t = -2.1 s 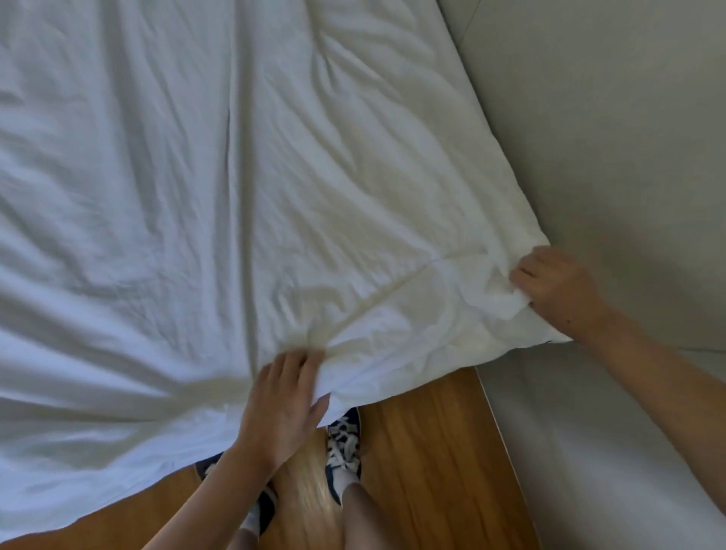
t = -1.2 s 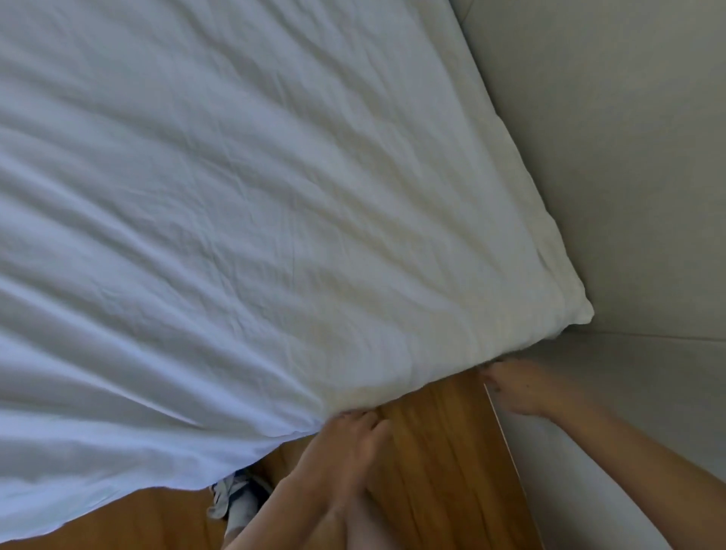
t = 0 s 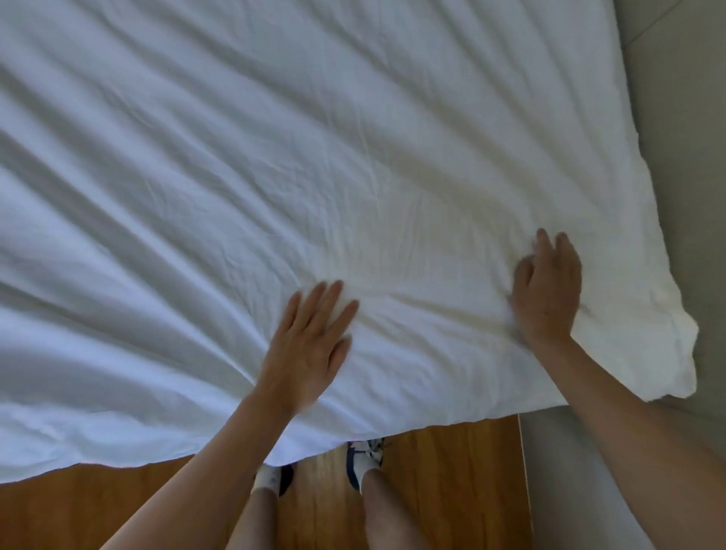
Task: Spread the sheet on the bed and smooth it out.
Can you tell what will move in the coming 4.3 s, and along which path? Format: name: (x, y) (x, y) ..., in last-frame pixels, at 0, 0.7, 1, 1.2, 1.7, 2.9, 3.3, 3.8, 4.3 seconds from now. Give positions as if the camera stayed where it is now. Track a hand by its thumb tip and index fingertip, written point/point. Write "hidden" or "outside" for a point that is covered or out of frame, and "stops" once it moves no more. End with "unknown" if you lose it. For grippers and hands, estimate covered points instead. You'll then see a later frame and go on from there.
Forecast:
white bed sheet: (318, 210) outside outside outside outside (126, 44) stops
left hand: (346, 333)/(349, 300) outside outside outside outside outside outside outside outside
right hand: (534, 260)/(545, 235) (20, 431)/(15, 399) (19, 407)/outside (39, 353)/(6, 331) outside outside/(17, 535) outside outside outside

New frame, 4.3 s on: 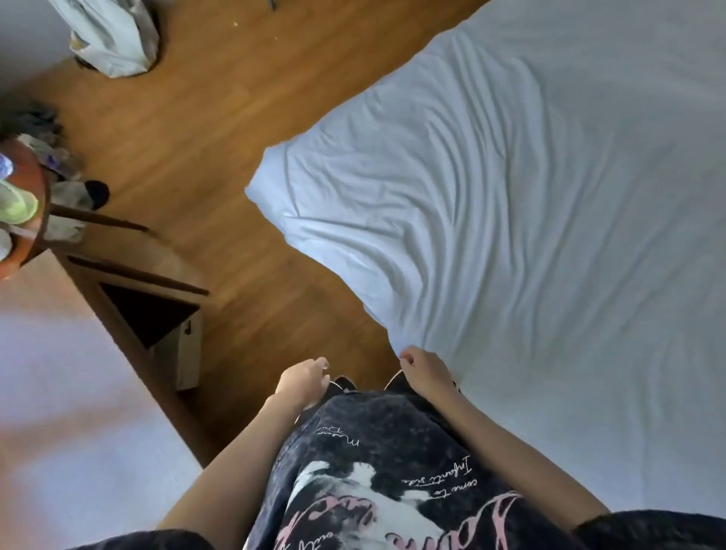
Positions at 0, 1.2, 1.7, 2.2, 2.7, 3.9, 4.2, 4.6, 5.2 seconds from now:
white bed sheet: (556, 227) (556, 227) (408, 217) (427, 204) (446, 131) (328, 175) (327, 177) (330, 164) (485, 141)
left hand: (327, 371)/(326, 364) (272, 178)/(279, 182) (311, 236)/(322, 229) (283, 226)/(289, 229) (273, 131)/(280, 139) (249, 149)/(242, 142) (236, 162)/(258, 160) (248, 155)/(234, 149) (223, 54)/(218, 58)
right hand: (408, 356)/(401, 357) (316, 256)/(319, 260) (360, 271)/(353, 278) (289, 278)/(297, 298) (295, 186)/(307, 195) (246, 183)/(236, 183) (221, 178)/(220, 172) (211, 171)/(217, 167) (195, 113)/(197, 118)

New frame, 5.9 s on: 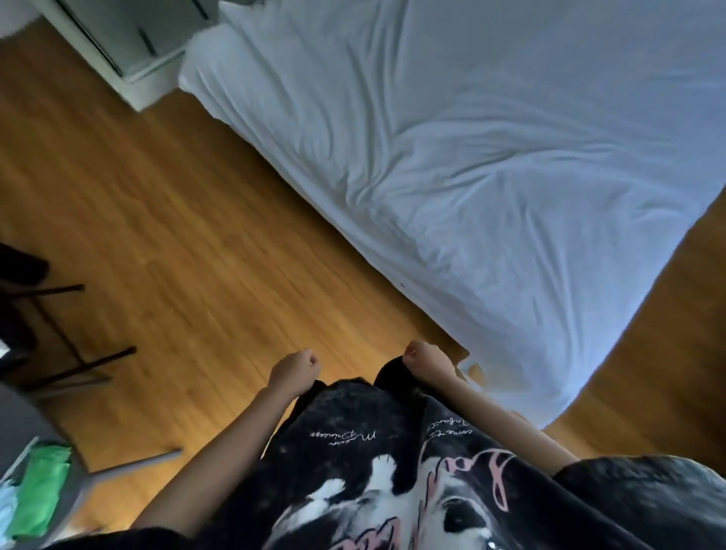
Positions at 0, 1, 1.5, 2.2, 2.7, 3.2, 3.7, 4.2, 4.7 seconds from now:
white bed sheet: (510, 136) (510, 136) (510, 136) (510, 136) (510, 136) (217, 42) (219, 35) (222, 41) (261, 63)
left hand: (316, 361)/(313, 367) (123, 125)/(124, 133) (71, 21)/(75, 29) outside (176, 25)/(184, 32) (195, 39)/(196, 37) (212, 29)/(219, 32) (196, 19)/(195, 21) (191, 33)/(205, 29)
right hand: (409, 358)/(407, 362) (205, 114)/(206, 125) (134, 45)/(131, 51) outside (165, 37)/(173, 43) (193, 53)/(195, 48) (165, 49)/(170, 50) (145, 48)/(145, 51) (144, 59)/(152, 64)

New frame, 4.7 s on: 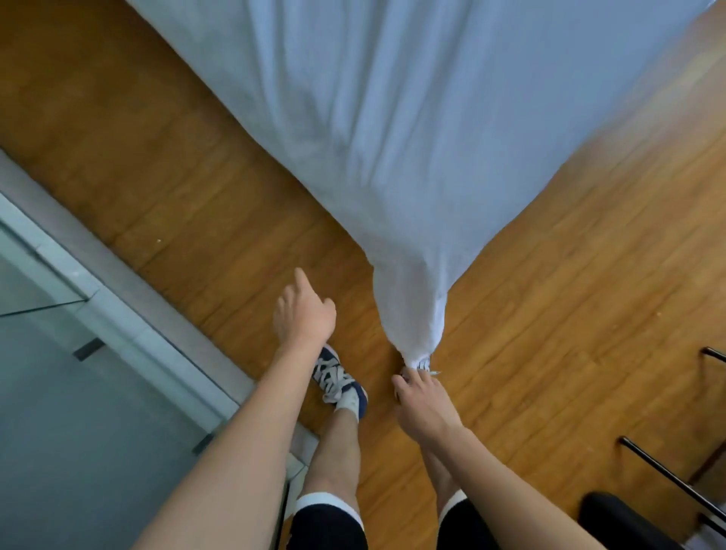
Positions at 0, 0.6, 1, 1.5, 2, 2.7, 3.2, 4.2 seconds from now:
white bed sheet: (414, 102) outside outside outside outside outside outside outside
left hand: (324, 296)/(290, 267) (88, 399)/(113, 368) outside outside outside outside outside outside
right hand: (405, 400)/(398, 384) (290, 354)/(297, 345) outside outside outside outside outside outside

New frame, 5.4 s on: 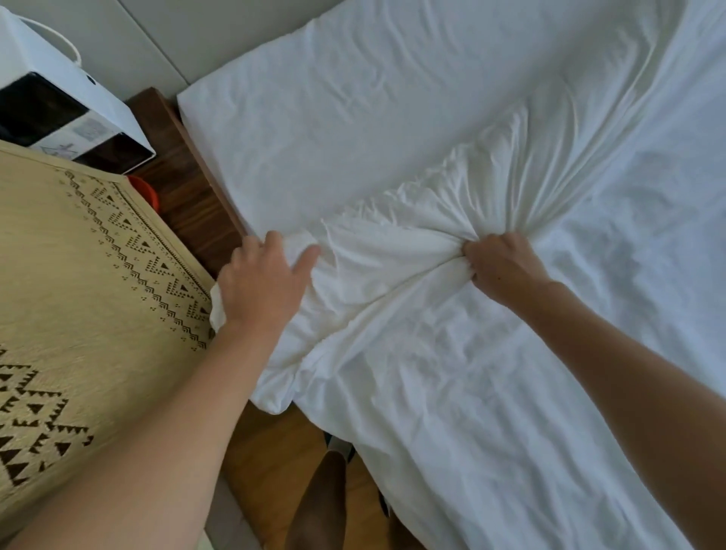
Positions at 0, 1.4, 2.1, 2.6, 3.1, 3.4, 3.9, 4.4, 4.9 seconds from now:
white bed sheet: (522, 318) (641, 308) outside outside outside outside outside outside outside
left hand: (313, 246)/(272, 249) (427, 262)/(424, 224) (660, 169)/(637, 125) (662, 155)/(656, 98) outside/(706, 145) outside outside outside outside
right hand: (478, 257)/(474, 256) (510, 243)/(502, 240) outside outside outside outside outside outside outside

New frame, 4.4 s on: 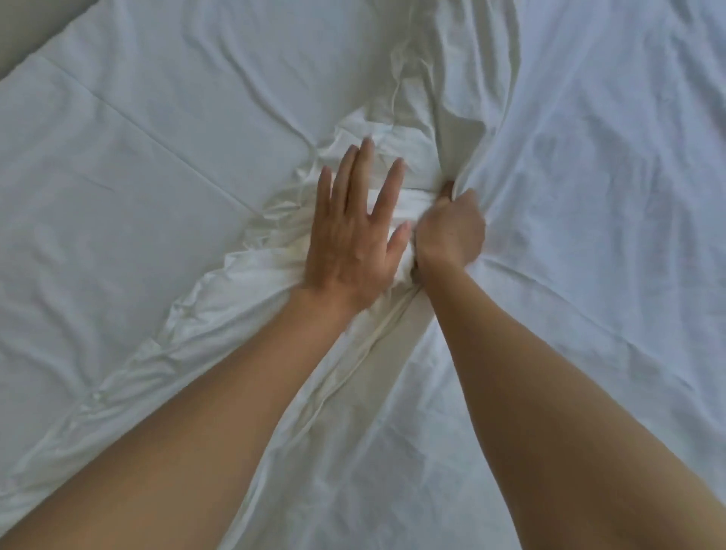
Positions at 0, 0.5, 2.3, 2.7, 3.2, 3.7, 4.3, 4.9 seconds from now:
white bed sheet: (488, 306) (513, 177) (504, 177) (477, 208) (420, 380) outside outside outside
left hand: (401, 218)/(387, 161) (414, 145)/(378, 90) (409, 143)/(385, 98) (408, 139)/(383, 100) (353, 275)/(342, 232) outside outside outside
right hand: (462, 200)/(456, 204) (422, 30)/(498, 36) (404, 103)/(411, 101) (425, 128)/(469, 137) (448, 204)/(481, 194) outside/(177, 537) outside outside

